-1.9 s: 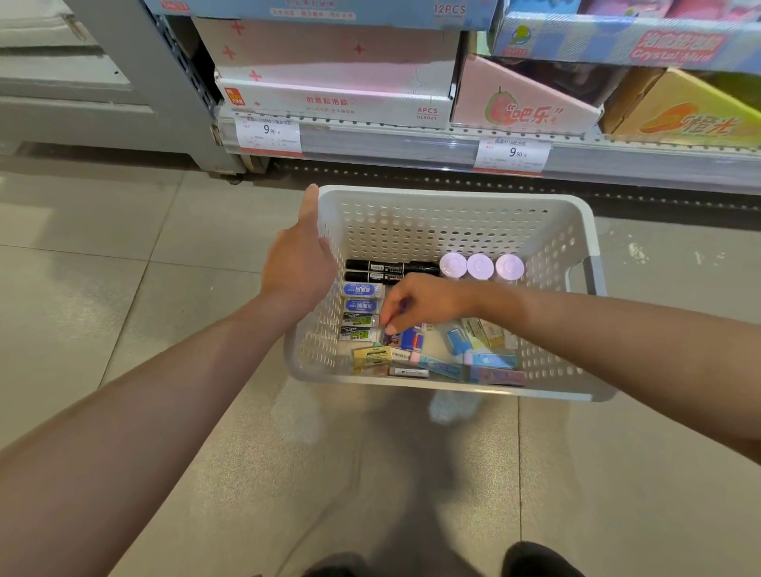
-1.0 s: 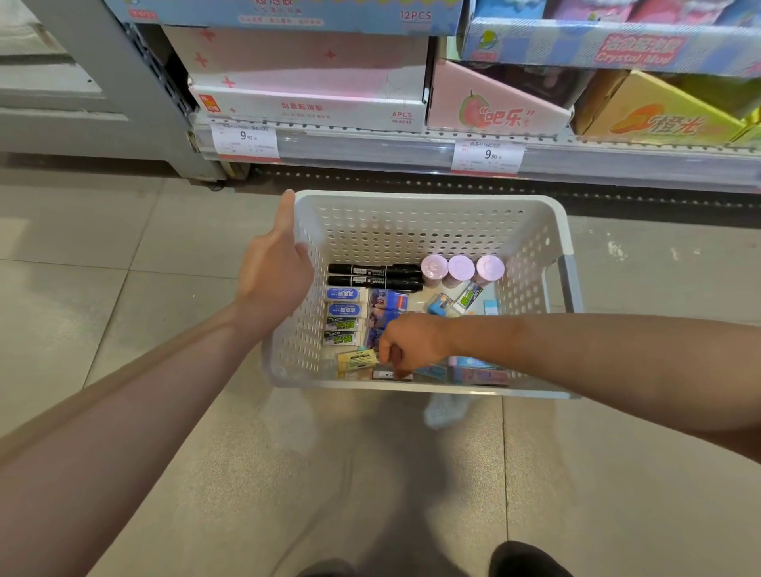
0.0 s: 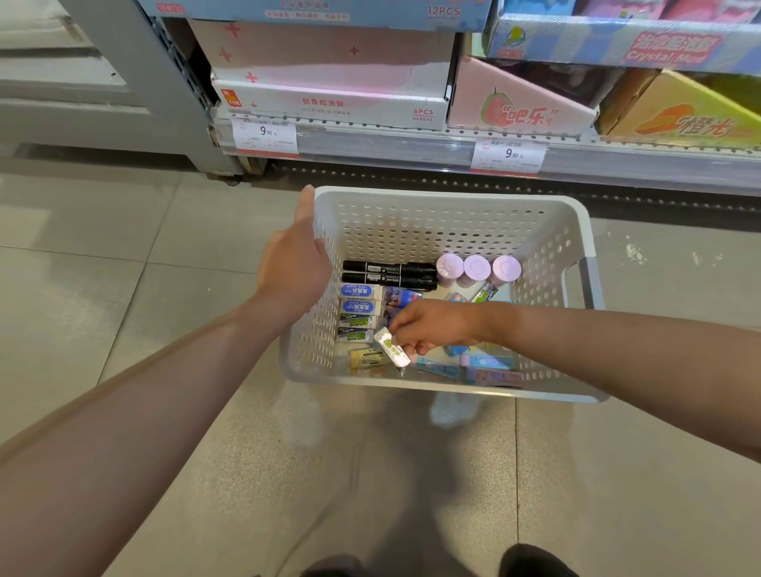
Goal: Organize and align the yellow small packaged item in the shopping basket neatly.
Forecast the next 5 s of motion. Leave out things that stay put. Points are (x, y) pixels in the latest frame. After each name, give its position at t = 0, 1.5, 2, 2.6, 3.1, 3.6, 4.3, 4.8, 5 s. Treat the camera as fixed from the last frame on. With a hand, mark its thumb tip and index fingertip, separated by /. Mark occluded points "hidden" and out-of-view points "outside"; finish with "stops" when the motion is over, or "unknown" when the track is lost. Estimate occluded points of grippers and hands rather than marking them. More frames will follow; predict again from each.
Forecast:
white eraser with green and black label: (391, 347) (354, 321) stops
white eraser with green and black label: (484, 294) (484, 294) hidden hidden hidden (438, 298) (371, 316) stops
right hand: (395, 340)/(390, 351) (376, 323)/(366, 311) (424, 324)/(421, 316) (490, 291)/(468, 278) (483, 298)/(471, 302) (445, 304)/(440, 290) (383, 312)/(377, 310) (383, 305)/(379, 306) (376, 321)/(373, 309)

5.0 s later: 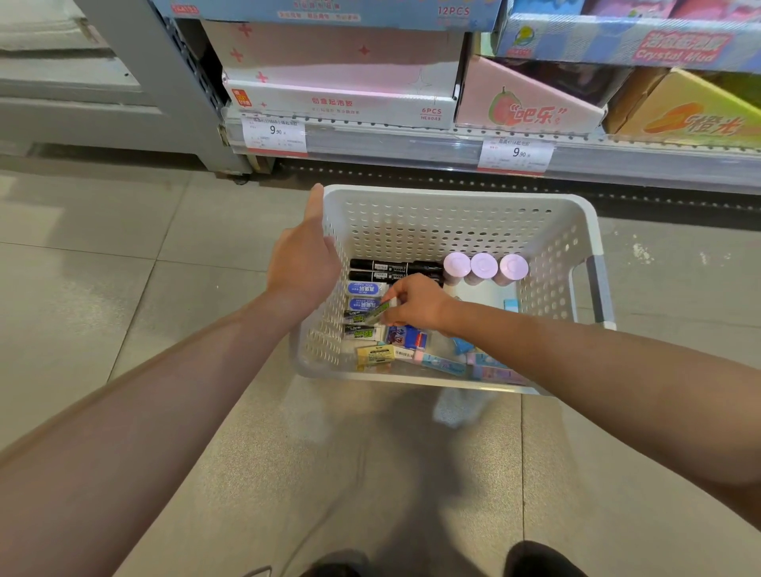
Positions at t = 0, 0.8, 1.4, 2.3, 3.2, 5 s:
white eraser with green and black label: (376, 313) (359, 315) stops
small yellow packaged eraser: (376, 355) (376, 355) (376, 355) (376, 355) (376, 332) (371, 351)
right hand: (383, 319)/(380, 307) (368, 333)/(363, 312) (392, 316)/(390, 314) (420, 350)/(424, 343) (397, 337)/(381, 310) (378, 343)/(378, 339)

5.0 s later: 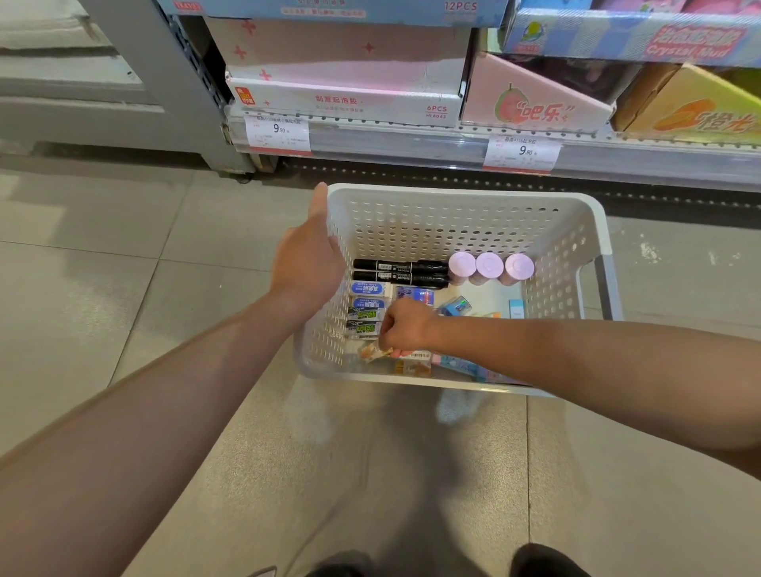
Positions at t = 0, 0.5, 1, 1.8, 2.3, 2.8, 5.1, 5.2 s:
small yellow packaged eraser: (413, 366) (413, 366) (413, 366) (410, 367) (388, 340) (370, 359) (361, 364) (361, 364)
right hand: (382, 344)/(382, 339) (381, 347)/(384, 336) (387, 352)/(388, 353) (411, 362)/(397, 361) (391, 338)/(395, 337) (382, 358)/(392, 346) (393, 346)/(348, 354) (402, 346)/(357, 349)

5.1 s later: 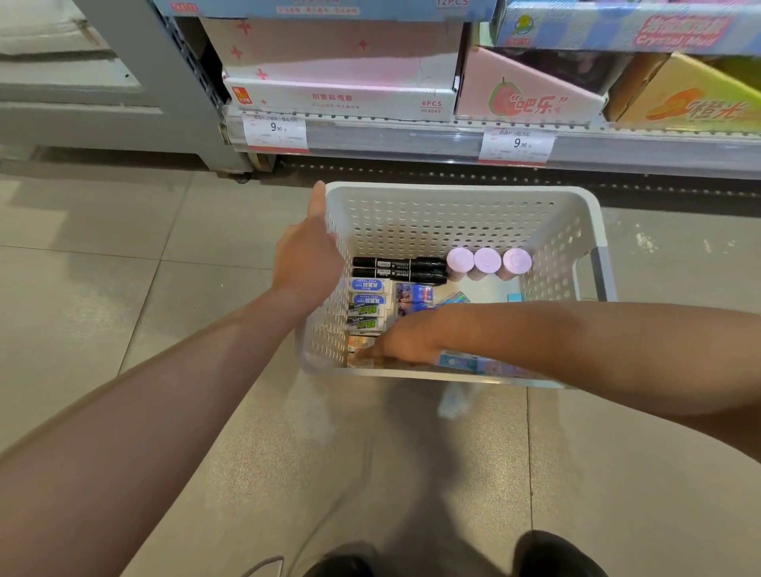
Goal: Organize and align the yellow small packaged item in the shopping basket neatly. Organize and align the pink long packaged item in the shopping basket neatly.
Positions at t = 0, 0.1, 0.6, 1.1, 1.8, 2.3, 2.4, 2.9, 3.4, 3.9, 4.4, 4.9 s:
small yellow packaged eraser: hidden hidden (481, 327) (476, 325) (447, 304) (418, 318) (423, 325) (393, 341) (364, 342) stops
right hand: (394, 340)/(350, 348) (402, 340)/(358, 344) (493, 307)/(498, 300) (485, 325)/(472, 307) (443, 299)/(431, 293) (407, 333)/(398, 318) (399, 332)/(394, 328) (383, 334)/(386, 337) (385, 341)/(387, 334) (374, 350)/(386, 333) (373, 350)/(381, 334) (445, 327)/(452, 323)

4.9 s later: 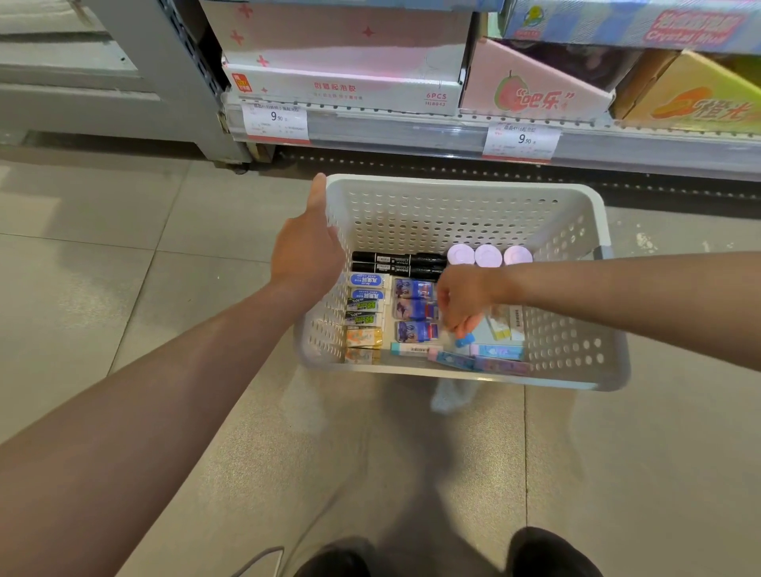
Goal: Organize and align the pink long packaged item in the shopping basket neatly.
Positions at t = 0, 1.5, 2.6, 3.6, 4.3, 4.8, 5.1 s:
small yellow packaged eraser: (498, 324) (495, 318) (403, 311) (361, 354) stops
right hand: (444, 324)/(452, 320) (491, 325)/(499, 319) (414, 306)/(402, 307) (385, 353)/(385, 354) (457, 331)/(457, 333) (456, 346)/(462, 316) (460, 322)/(465, 302)

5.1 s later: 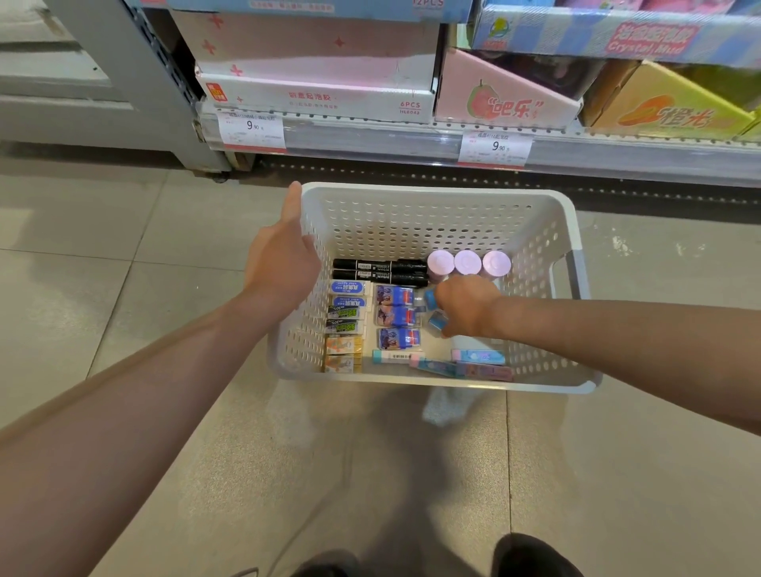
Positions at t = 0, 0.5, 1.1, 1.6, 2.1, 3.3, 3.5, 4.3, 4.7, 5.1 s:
long pink packaged eraser: (484, 372) (485, 370) (477, 338) (478, 343) hidden (478, 342) stops
long pink, blue and white packaged eraser: (489, 311) (489, 311) (489, 311) (489, 311) (489, 311) (487, 310) (487, 310) (483, 322) stops
right hand: (441, 327)/(446, 307) (475, 362)/(474, 351) (467, 334)/(468, 328) (468, 340)/(471, 332) (476, 367)/(471, 355) (476, 308)/(455, 296) (480, 314)/(471, 305) (502, 333)/(485, 325) (501, 341)/(491, 326) (508, 316)/(505, 307)

